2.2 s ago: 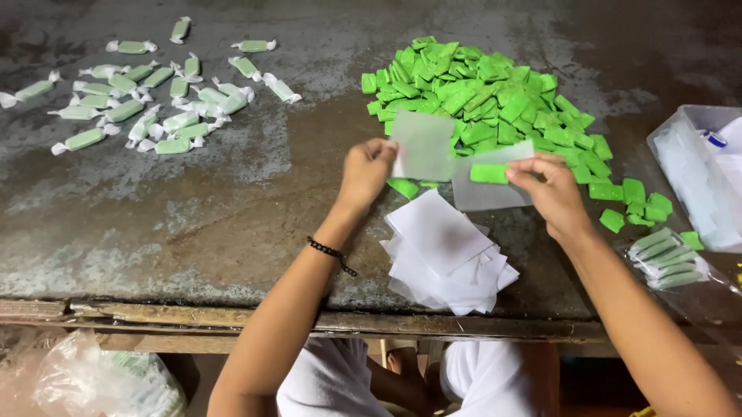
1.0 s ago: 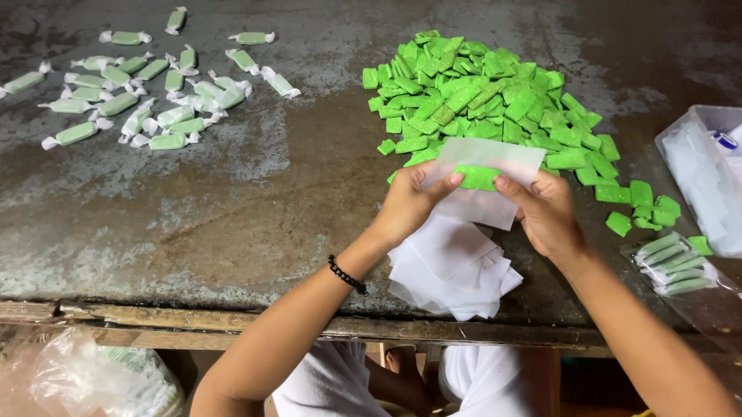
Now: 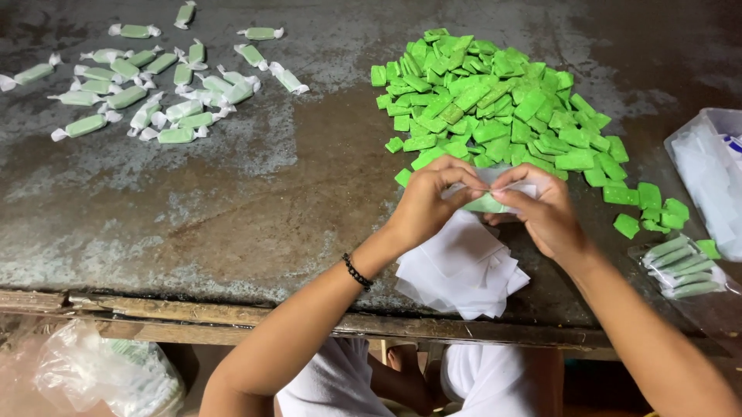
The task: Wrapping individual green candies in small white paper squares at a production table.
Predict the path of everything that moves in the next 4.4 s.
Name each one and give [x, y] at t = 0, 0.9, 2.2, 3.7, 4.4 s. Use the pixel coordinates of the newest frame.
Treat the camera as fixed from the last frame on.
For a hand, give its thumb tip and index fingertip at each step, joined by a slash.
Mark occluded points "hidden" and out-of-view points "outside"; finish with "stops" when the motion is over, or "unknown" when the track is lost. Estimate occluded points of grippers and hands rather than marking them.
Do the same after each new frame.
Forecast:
green candy: [486, 203] [502, 194] hidden hidden hidden
white paper square: hidden hidden [448, 171] [497, 173] [489, 188]
green candy: hidden hidden hidden [492, 173] [493, 190]
left hand: [480, 195]/[484, 188] [481, 207]/[468, 217] [438, 168]/[441, 155] [468, 197]/[478, 142] [492, 205]/[496, 182]
right hand: [494, 192]/[494, 182] [525, 185]/[539, 177] [585, 167]/[580, 153] [506, 178]/[505, 168] [511, 179]/[506, 172]

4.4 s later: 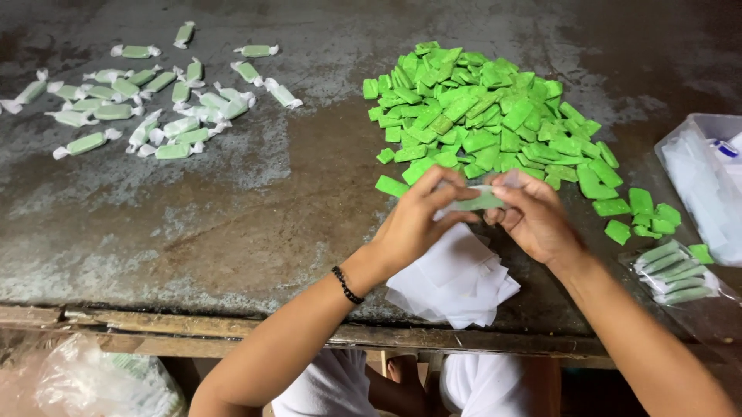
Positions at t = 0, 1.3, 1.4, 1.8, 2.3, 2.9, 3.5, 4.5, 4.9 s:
green candy: hidden hidden [584, 175] [515, 181] [483, 189] [465, 193] [472, 198] [480, 196] [492, 205]
white paper square: hidden hidden hidden [450, 206] [432, 189] [470, 199] [481, 199] [480, 196] [492, 205]
left hand: [477, 216]/[480, 193] [405, 162]/[394, 160] [422, 218]/[399, 197] [413, 195]/[408, 170] [412, 174]/[411, 174] [461, 189]/[453, 160] [473, 220]/[473, 209] [469, 214]/[476, 183] [471, 220]/[453, 222]
right hand: [498, 189]/[493, 182] [567, 168]/[580, 156] [566, 188]/[601, 173] [534, 173]/[528, 158] [493, 202]/[492, 190] [474, 202]/[477, 177] [487, 208]/[487, 191] [503, 185]/[496, 185] [506, 184]/[520, 183]

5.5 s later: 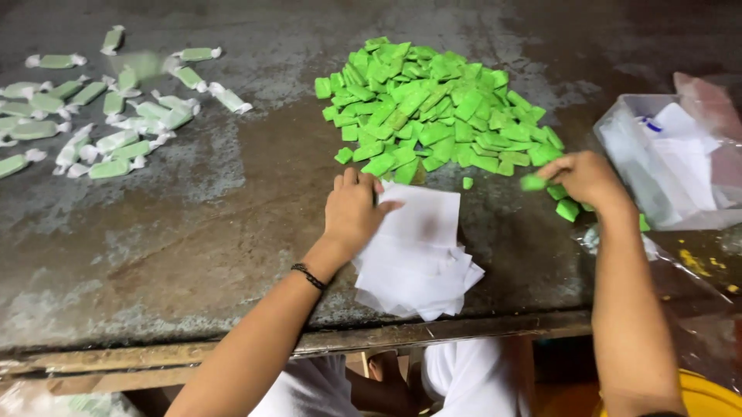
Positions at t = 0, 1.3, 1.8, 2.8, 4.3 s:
green candy: [533, 182] [426, 214] [423, 209] [429, 190] [444, 193]
white paper square: [420, 215] [402, 203] [381, 168] [431, 187] [444, 193]
left hand: [400, 204]/[378, 192] [371, 174]/[370, 178] [345, 162]/[354, 146] [425, 195]/[424, 168] [427, 206]/[433, 192]
right hand: [575, 180]/[540, 178] [437, 209]/[426, 203] [435, 209]/[427, 203] [438, 192]/[453, 216] [459, 179]/[464, 178]

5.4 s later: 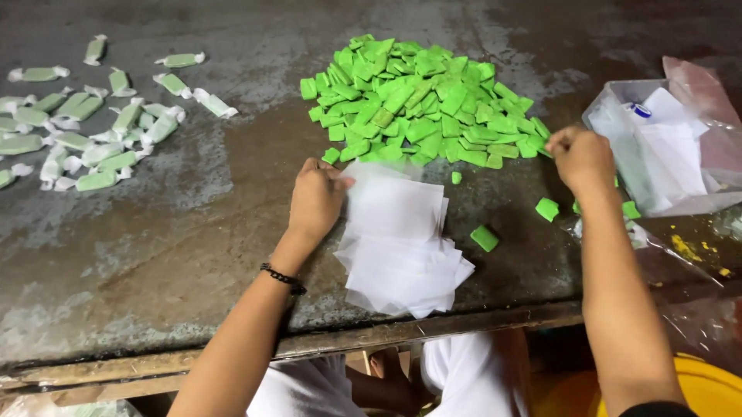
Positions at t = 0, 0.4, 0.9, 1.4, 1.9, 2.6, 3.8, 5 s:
green candy: [543, 148] [448, 150] [412, 183] [424, 173] [413, 193] [427, 187] [105, 49] [105, 49]
white paper square: [383, 185] [388, 160] [419, 182] [429, 172] [413, 181] [428, 188] hidden hidden
green candy: hidden hidden hidden hidden hidden hidden [475, 161] [405, 189]
white paper square: hidden hidden hidden hidden hidden hidden [405, 203] [408, 174]
left hand: [345, 182]/[345, 174] [362, 164]/[374, 150] [411, 191]/[405, 169] [359, 175]/[347, 115] [414, 189]/[385, 135] [416, 202]/[416, 185] [364, 190]/[360, 189] [368, 161]/[374, 157]
right hand: [546, 149]/[543, 146] [469, 153]/[471, 131] [419, 183]/[424, 171] [436, 178]/[439, 161] [420, 198]/[423, 148] [445, 174]/[447, 175] [474, 174]/[485, 158] [415, 191]/[420, 163]

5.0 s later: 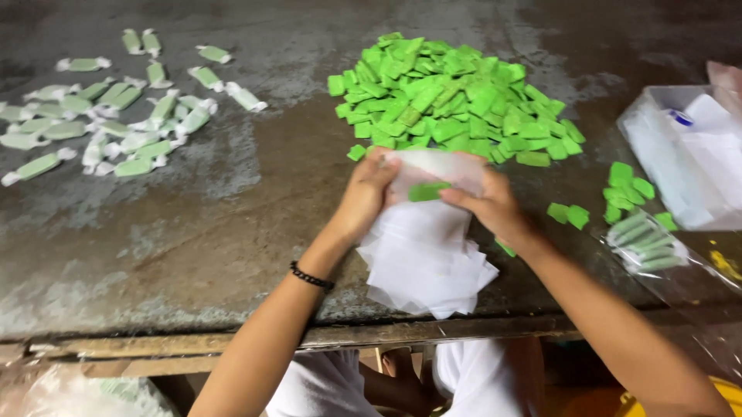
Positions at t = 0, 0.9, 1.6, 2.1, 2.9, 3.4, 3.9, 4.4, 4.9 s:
green candy: [429, 191] [443, 182] [448, 190] [443, 177] [448, 187] [458, 181] [445, 202] [453, 191] [466, 205]
white paper square: [434, 176] [443, 174] [445, 193] [442, 177] [451, 186] [465, 176] [441, 187] [453, 191] [466, 205]
left hand: [393, 161]/[400, 158] [434, 190]/[428, 163] [430, 193]/[423, 151] [424, 175]/[411, 160] [441, 189]/[437, 159] [438, 205]/[438, 154] [452, 191]/[439, 182] [447, 208]/[443, 192] [452, 222]/[454, 224]
right hand: [439, 194]/[446, 166] [458, 174]/[464, 167] [494, 159]/[493, 159] [506, 156]/[478, 149] [450, 194]/[457, 187] [473, 178]/[473, 169] [448, 203]/[453, 166] [476, 178]/[471, 176] [465, 193]/[470, 188]

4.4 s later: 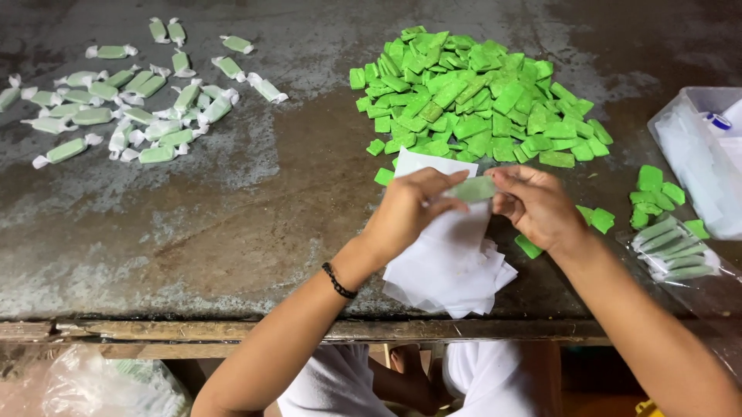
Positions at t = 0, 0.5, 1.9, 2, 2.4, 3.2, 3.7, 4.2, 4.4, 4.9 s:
green candy: [473, 189] [486, 204] [56, 188] stops
white paper square: [473, 189] [485, 204] hidden hidden hidden hidden hidden hidden hidden hidden
green candy: hidden hidden [470, 178] [467, 180] [488, 175] [468, 184] [482, 178] [463, 196] [462, 193] [470, 189]
white paper square: hidden hidden [443, 148] [444, 162] [481, 180] [481, 190] [486, 174] [472, 184] [463, 182] [470, 189]
white paper square: hidden hidden [405, 154] [413, 163] [401, 147] [445, 136] stops
left hand: [467, 206]/[464, 190] [471, 221]/[473, 223] [388, 148]/[389, 137] [403, 154]/[410, 147] [383, 142]/[396, 133] [460, 185]/[457, 176] [420, 157]/[410, 128] [461, 188]/[449, 185] [460, 184]/[425, 132] [454, 198]/[455, 185]
right hand: [497, 177]/[491, 175] [484, 191]/[490, 186] [474, 187]/[477, 173] [477, 184]/[478, 171] [494, 179]/[500, 167] [474, 190]/[481, 175] [496, 182]/[499, 163] [482, 212]/[475, 153] [469, 198]/[487, 135] [478, 198]/[485, 183]

